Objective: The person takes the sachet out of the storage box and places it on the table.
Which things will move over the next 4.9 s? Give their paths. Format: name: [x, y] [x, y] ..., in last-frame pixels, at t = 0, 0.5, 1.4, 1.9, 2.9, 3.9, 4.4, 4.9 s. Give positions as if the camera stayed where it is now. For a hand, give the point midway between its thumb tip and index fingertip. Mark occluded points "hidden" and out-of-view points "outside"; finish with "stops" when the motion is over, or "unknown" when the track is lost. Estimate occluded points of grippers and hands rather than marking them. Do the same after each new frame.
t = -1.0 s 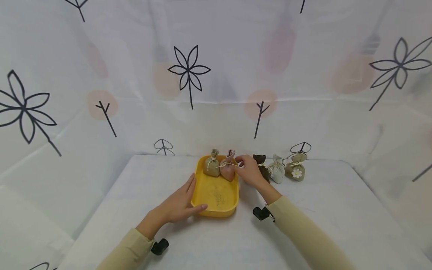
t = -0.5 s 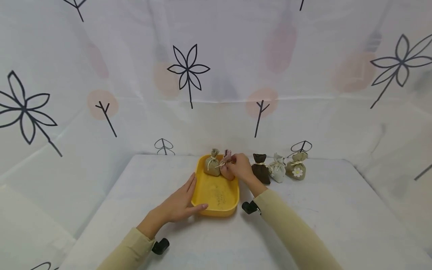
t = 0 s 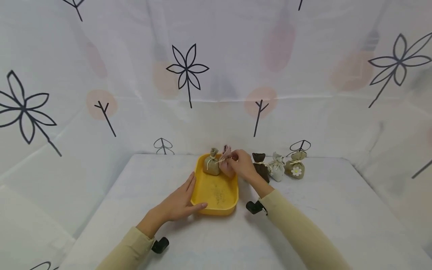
pink drawstring sachet: [227, 164] [233, 165] [274, 178] [288, 184] stops
right hand: [235, 158] [243, 158] [286, 171] [299, 177] [305, 184] [252, 172] [231, 158] [223, 161]

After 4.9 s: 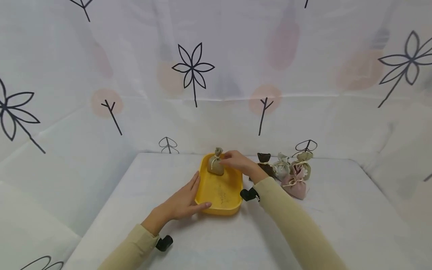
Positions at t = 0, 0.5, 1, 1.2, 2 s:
plain beige drawstring sachet: [216, 164] [215, 166] [214, 169] [215, 171] [238, 167]
right hand: [227, 160] [223, 161] [223, 164] [223, 166] [249, 162]

